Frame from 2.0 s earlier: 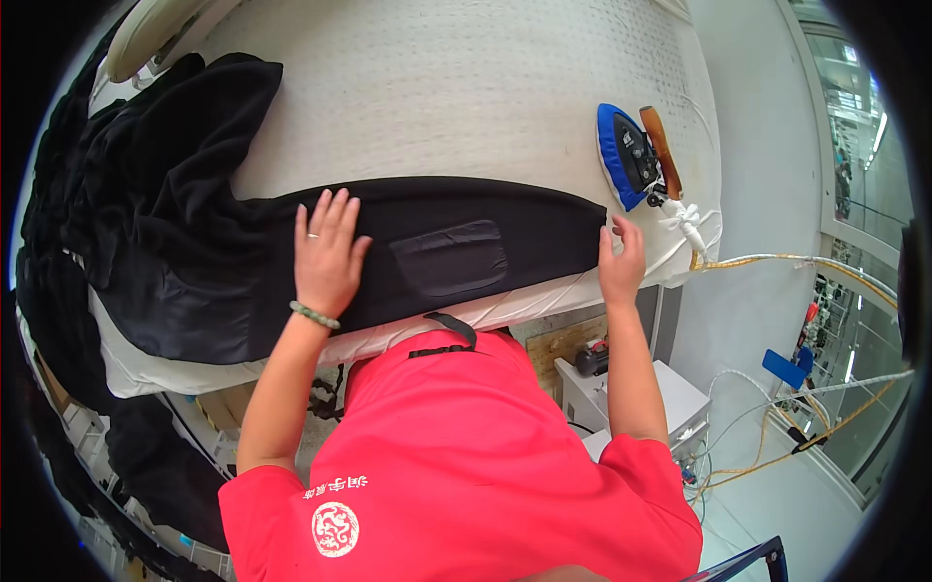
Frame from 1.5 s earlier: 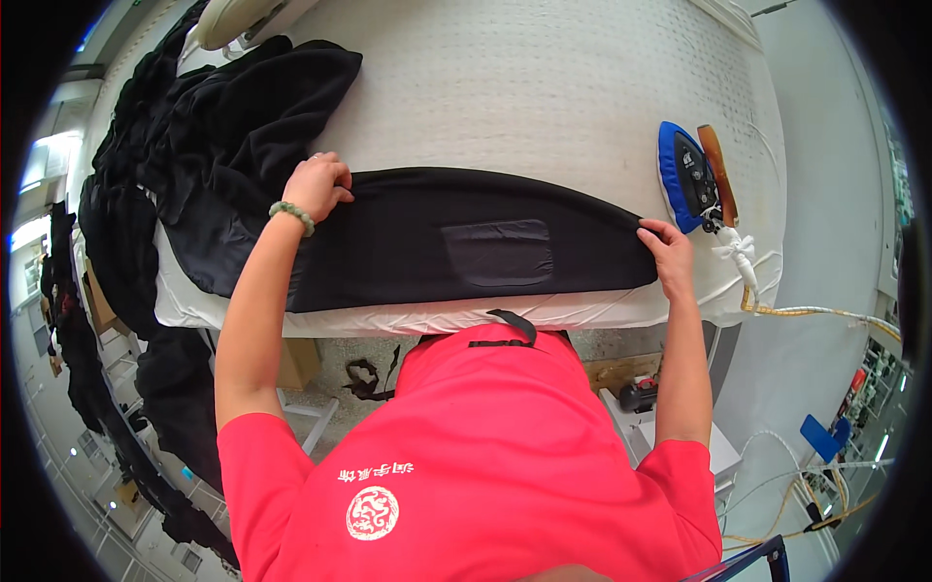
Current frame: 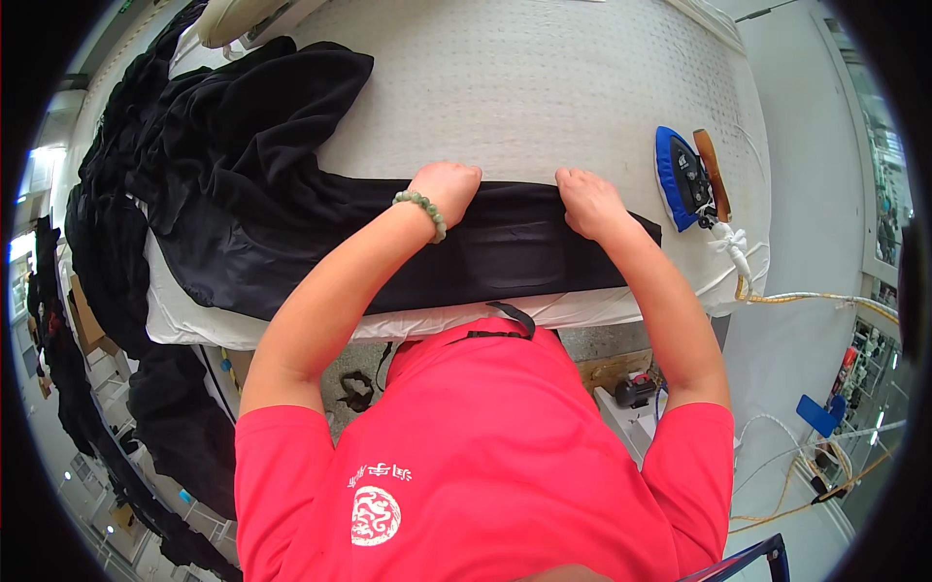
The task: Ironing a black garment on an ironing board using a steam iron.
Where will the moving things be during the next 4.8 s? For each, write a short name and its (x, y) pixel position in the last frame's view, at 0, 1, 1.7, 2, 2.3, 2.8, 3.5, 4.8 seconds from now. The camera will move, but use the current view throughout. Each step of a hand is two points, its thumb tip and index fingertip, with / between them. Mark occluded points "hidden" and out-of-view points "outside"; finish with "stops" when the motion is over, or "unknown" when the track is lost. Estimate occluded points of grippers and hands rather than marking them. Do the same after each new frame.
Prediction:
black jacket with elbow patches: (317, 215) (300, 209) (312, 223) (256, 79) (326, 205) (331, 209) (336, 206) (317, 200)
left hand: (459, 191)/(462, 186) (381, 180)/(369, 176) (284, 296)/(296, 308) (76, 228)/(82, 218) (260, 284)/(265, 288) (381, 244)/(374, 240) (455, 198)/(461, 187) (394, 195)/(397, 188)
right hand: (577, 200)/(569, 188) (616, 188)/(623, 182) (656, 238)/(646, 232) (723, 112)/(700, 91) (668, 210)/(678, 190) (642, 227)/(635, 227) (600, 218)/(601, 207) (513, 205)/(513, 198)

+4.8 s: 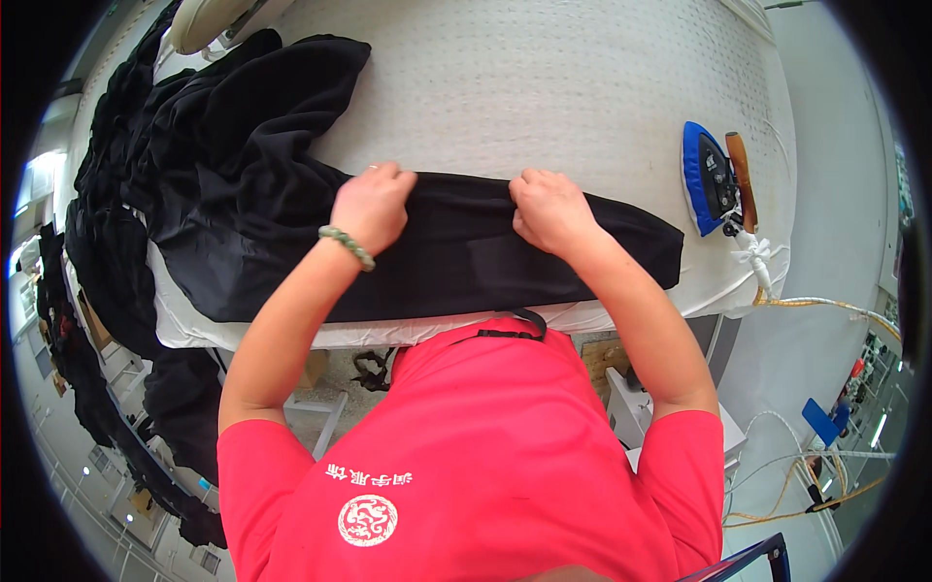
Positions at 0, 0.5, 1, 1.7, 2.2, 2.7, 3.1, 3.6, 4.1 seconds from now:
black jacket with elbow patches: (313, 211) (296, 207) (290, 202) (317, 220) (334, 220) (342, 239) (335, 230) (339, 228) (330, 228)
left hand: (395, 199)/(399, 192) (377, 214)/(379, 211) (353, 173)/(348, 163) (429, 241)/(424, 193) (433, 217)/(434, 184) (642, 260)/(644, 211) (532, 227)/(505, 184) (507, 175)/(498, 166) (527, 214)/(528, 190)
right hand: (525, 206)/(525, 199) (466, 219)/(475, 209) (470, 178)/(469, 154) (536, 247)/(553, 197) (684, 277)/(698, 239) (657, 258)/(657, 227) (655, 256)/(652, 228) (618, 211)/(625, 196) (565, 226)/(576, 190)

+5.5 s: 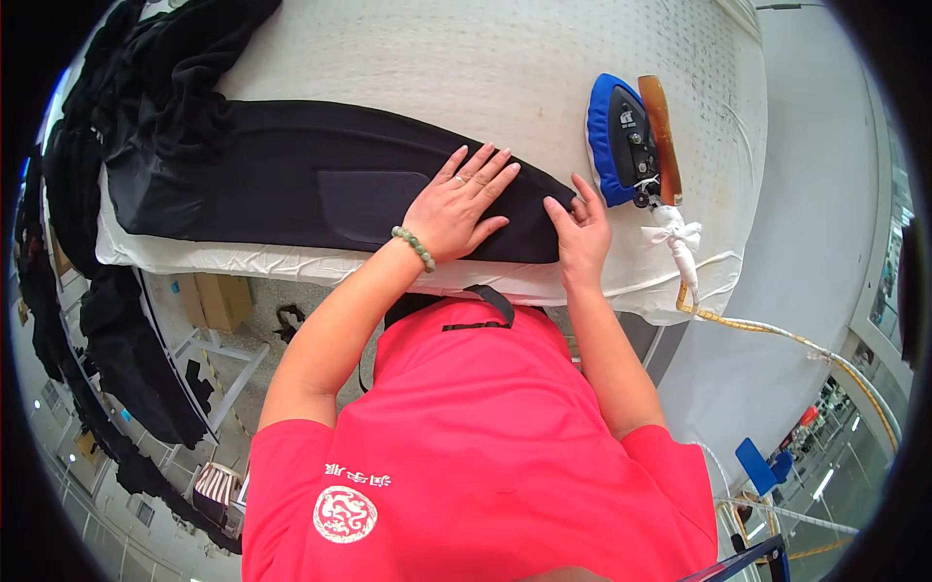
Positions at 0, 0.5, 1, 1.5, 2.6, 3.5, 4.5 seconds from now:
blue steam iron with wooden handle: (631, 141) (631, 141) (631, 138) (542, 68) (418, 56) (672, 152) (675, 150)
left hand: (505, 218)/(517, 164) (511, 216)/(519, 169) (574, 238)/(576, 186) (587, 241)/(594, 194) (454, 220)/(445, 159) (408, 175)/(390, 121) (114, 204)/(132, 197)
right hand: (550, 199)/(573, 176) (549, 198)/(560, 178) (651, 142)/(673, 116) (542, 77)/(569, 68) (427, 37)/(428, 24) (688, 138)/(696, 139) (258, 201)/(258, 148)

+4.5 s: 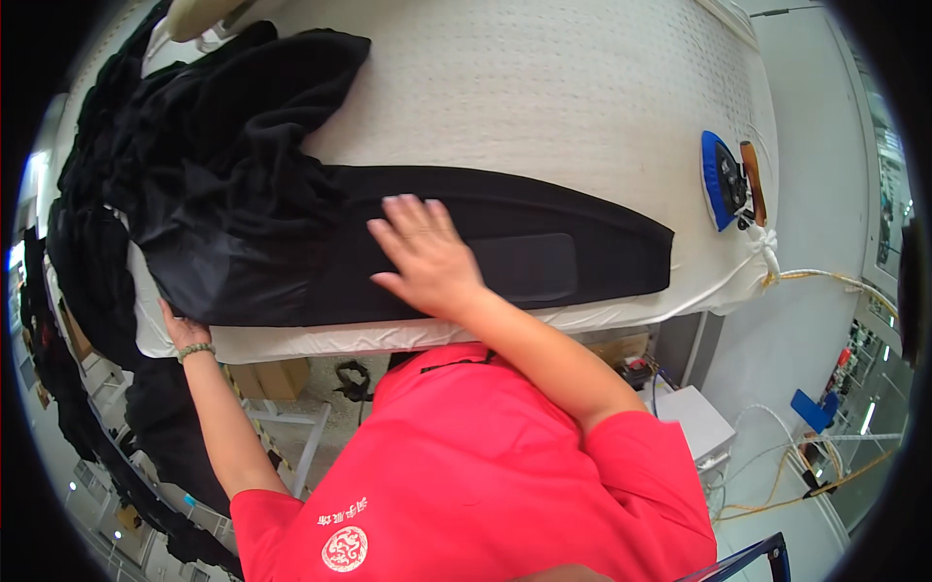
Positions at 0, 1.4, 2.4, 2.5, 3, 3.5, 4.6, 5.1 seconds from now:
black jacket with elbow patches: (313, 218) (469, 295) (117, 361) (239, 236) (306, 237) (348, 233) (314, 264) (338, 218)
left hand: (161, 295)/(178, 283) (294, 512)/(280, 498) unknown
right hand: (383, 277)/(380, 221) (611, 286)/(594, 251) (665, 252)/(652, 248) (681, 256)/(671, 251) (647, 249)/(656, 255) (693, 254)/(684, 246) (701, 251)/(695, 254) (644, 252)/(642, 246)

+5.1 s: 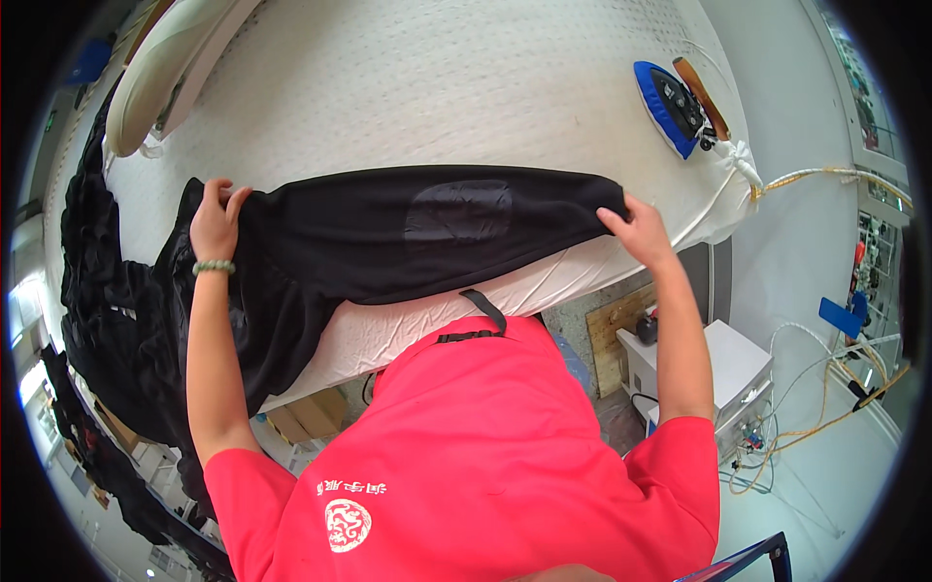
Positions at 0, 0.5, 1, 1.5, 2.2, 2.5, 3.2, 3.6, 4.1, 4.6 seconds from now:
black jacket with elbow patches: (299, 262) (292, 274) (261, 268) (259, 266) (197, 275) (185, 206) (300, 243) (309, 256) (316, 226) (309, 208)
left hand: (244, 188)/(228, 191) (200, 234)/(196, 232) (301, 185)/(297, 183) (309, 296)/(314, 286) (119, 298)/(112, 272) (150, 289)/(159, 281) (364, 300)/(364, 309) (304, 182)/(300, 179) (260, 163)/(257, 165) (261, 127)/(257, 131)
right hand: (607, 203)/(606, 198) (621, 195)/(618, 179) (635, 200)/(635, 185) (684, 154)/(667, 139) (559, 172)/(549, 136) (564, 97)/(557, 62) (650, 209)/(651, 191) (633, 181)/(631, 186) (652, 180)/(644, 178) (644, 162)/(639, 162)

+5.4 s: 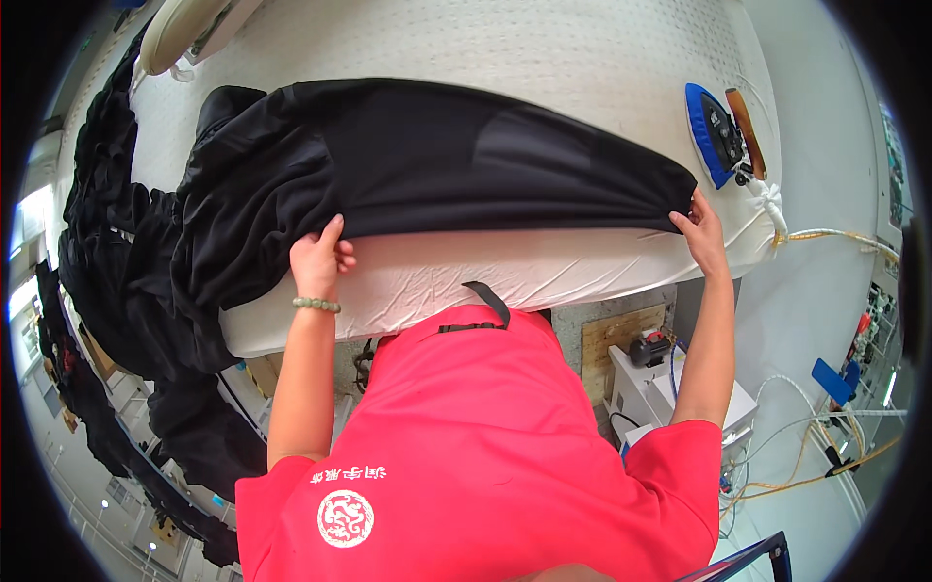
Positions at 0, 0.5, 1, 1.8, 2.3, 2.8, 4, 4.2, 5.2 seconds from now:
black jacket with elbow patches: (320, 175) (326, 172) (324, 175) (310, 177) (313, 176) (323, 180) (340, 178) (358, 182) (353, 191)
left hand: (341, 214)/(345, 236) (423, 212)/(422, 206) (465, 246)/(465, 234) (411, 244)/(409, 227) (416, 226)/(415, 199) (497, 229)/(507, 191) (579, 248)/(575, 214) (567, 235)/(564, 213) (603, 247)/(601, 234)
right hand: (671, 215)/(685, 185) (606, 216)/(608, 202) (570, 251)/(576, 235) (522, 262)/(520, 233) (440, 258)/(423, 215) (687, 208)/(695, 194) (655, 218)/(654, 199) (658, 218)/(657, 199) (639, 250)/(639, 238)

